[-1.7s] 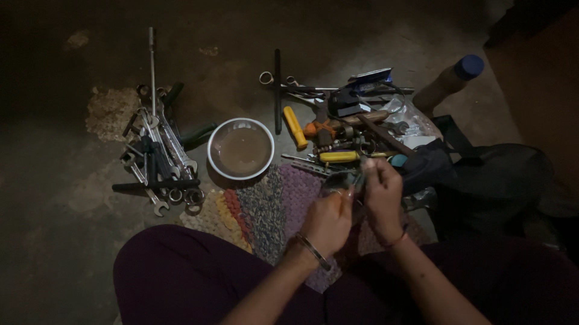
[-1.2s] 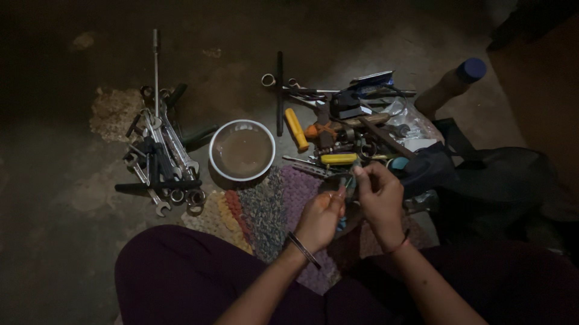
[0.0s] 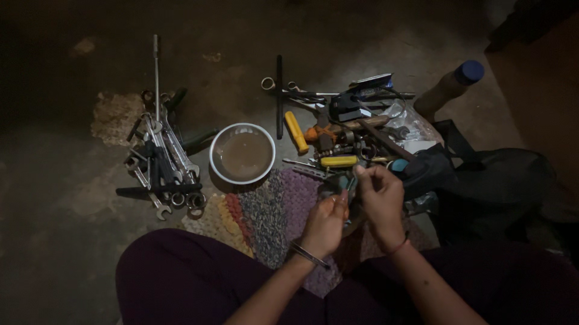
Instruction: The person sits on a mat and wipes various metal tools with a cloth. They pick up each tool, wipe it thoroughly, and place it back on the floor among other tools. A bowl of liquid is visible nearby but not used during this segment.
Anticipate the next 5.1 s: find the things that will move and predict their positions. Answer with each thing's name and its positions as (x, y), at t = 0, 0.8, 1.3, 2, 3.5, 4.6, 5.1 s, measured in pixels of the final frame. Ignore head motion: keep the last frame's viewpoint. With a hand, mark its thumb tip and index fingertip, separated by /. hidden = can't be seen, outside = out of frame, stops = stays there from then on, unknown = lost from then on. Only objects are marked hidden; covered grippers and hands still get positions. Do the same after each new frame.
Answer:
grey-green wiping cloth: (344, 194) (355, 192) (355, 196) (353, 201) (353, 197) (365, 186) (357, 194)
left hand: (343, 192)/(343, 216) (335, 182)/(349, 206) (342, 192)/(347, 197) (342, 197)/(344, 194) (340, 194)/(344, 198) (348, 187)/(354, 206) (342, 184)/(348, 200)
right hand: (360, 167)/(356, 178) (368, 172)/(364, 160) (364, 169)/(367, 162) (360, 174)/(362, 169) (361, 173)/(361, 166) (381, 161)/(379, 153) (375, 168)/(372, 160)

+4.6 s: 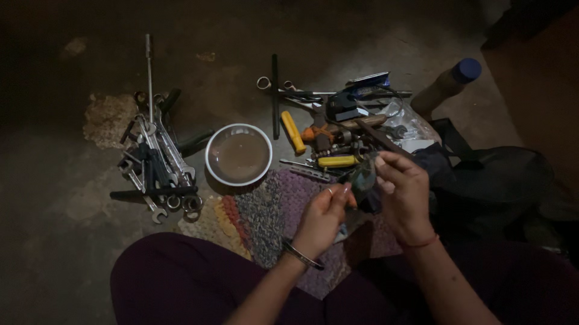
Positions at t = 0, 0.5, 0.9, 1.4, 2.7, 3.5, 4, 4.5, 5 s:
grey-green wiping cloth: (364, 185) (355, 193) (353, 199) (349, 201) (355, 196) (343, 210) (348, 204) stops
left hand: (347, 186)/(353, 206) (341, 184)/(347, 199) (337, 193)/(337, 199) (338, 192)/(334, 197) (341, 195)/(343, 209) (337, 185)/(337, 192) (333, 190)/(334, 178) (331, 188)/(339, 208) (333, 195)/(337, 175)
right hand: (379, 160)/(377, 152) (374, 167)/(370, 159) (361, 173)/(361, 164) (358, 176)/(358, 168) (367, 163)/(367, 159) (348, 187)/(352, 177) (358, 182)/(354, 178) (357, 187)/(355, 182) (357, 174)/(355, 183)

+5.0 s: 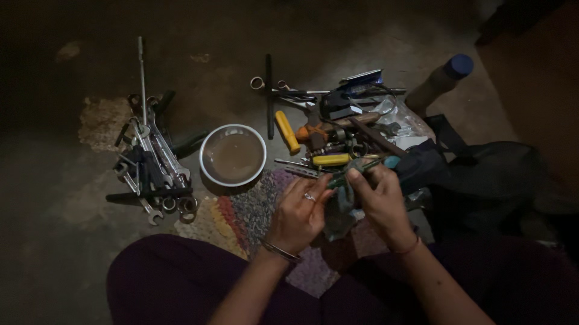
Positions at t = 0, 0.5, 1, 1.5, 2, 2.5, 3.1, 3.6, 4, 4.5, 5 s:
green-handled screwdriver: (353, 174) (348, 175) (334, 180) (343, 178) (343, 171) (336, 175) (345, 170) (351, 183) (351, 171) (352, 169) (348, 170)
left hand: (326, 193)/(329, 173) (326, 188)/(326, 175) (311, 182)/(322, 202) (328, 186)/(328, 197) (330, 186)/(320, 186) (329, 187)/(320, 185) (332, 196)/(328, 193) (330, 198)/(335, 217) (337, 191)/(343, 192) (334, 191)/(340, 200) (329, 192)/(331, 206)
right hand: (349, 172)/(348, 181) (352, 174)/(346, 176) (358, 170)/(351, 167) (355, 170)/(346, 160) (341, 179)/(342, 185) (345, 180)/(331, 171) (343, 183)/(345, 168) (354, 192)/(354, 163) (348, 181)/(361, 168) (350, 179)/(366, 167) (353, 177)/(362, 163)

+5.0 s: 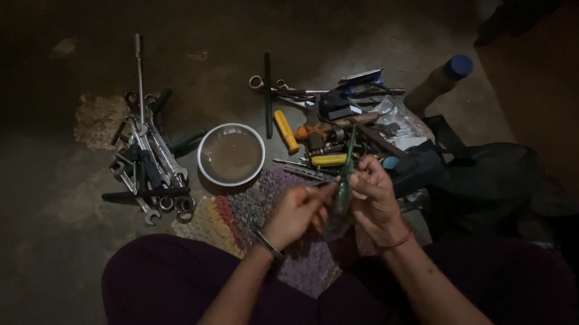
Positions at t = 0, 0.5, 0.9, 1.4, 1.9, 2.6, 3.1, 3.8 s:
green-handled screwdriver: (347, 170) (304, 171) (299, 168) (303, 169) (321, 184) (326, 189) (314, 184) (320, 184)
left hand: (329, 192)/(330, 206) (307, 169)/(309, 171) (302, 165)/(304, 164) (310, 170)/(310, 167) (325, 184)/(324, 168) (316, 196)/(327, 178) (302, 197)/(314, 172) (314, 195)/(321, 175)
right hand: (353, 177)/(362, 163) (343, 181)/(341, 168) (326, 194)/(319, 174) (331, 191)/(327, 184) (330, 187)/(326, 180) (347, 178)/(342, 175) (348, 174)/(341, 166) (343, 176)/(341, 167)

